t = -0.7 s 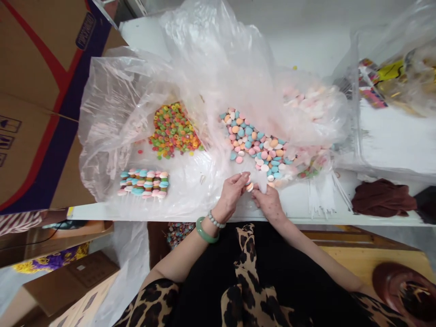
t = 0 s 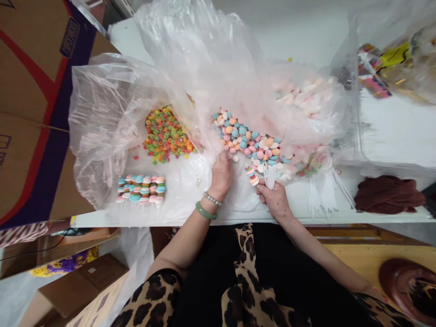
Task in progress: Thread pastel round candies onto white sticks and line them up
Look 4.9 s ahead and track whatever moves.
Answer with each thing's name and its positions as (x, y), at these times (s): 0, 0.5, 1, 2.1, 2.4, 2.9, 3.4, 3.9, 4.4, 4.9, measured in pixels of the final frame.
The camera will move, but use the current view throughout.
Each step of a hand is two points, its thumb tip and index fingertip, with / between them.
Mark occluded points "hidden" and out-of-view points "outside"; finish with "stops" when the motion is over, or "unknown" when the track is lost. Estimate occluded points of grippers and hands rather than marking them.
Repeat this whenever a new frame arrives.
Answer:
candy skewer on white stick: (253, 177) (247, 181) (244, 190) (238, 188) (238, 190) (202, 178) (109, 198) (119, 192) stops
bunch of white sticks: (270, 178) (264, 180) (257, 189) (251, 188) (247, 186) (221, 172) (193, 195) (200, 197) (248, 196) (264, 191)
blue round candy: hidden hidden (229, 174) (229, 179) (232, 182) (194, 170) hidden hidden hidden hidden
single white stick: hidden hidden hidden hidden hidden hidden hidden hidden (238, 192) (265, 216)
left hand: (231, 159)/(233, 156) (230, 163)/(235, 157) (229, 172)/(230, 170) (227, 173)/(234, 178) (231, 175)/(234, 186) (193, 186)/(211, 190) (125, 200)/(133, 202) (200, 203)/(201, 207) (241, 188)/(241, 195) (260, 185)/(252, 196)
right hand: (257, 185)/(258, 185) (254, 189)/(254, 189) (251, 193)/(251, 199) (248, 196)/(246, 198) (244, 194)/(245, 197) (207, 189)/(211, 189) (187, 209)/(188, 204) (200, 212)/(196, 216) (238, 203)/(240, 207) (254, 198)/(256, 203)

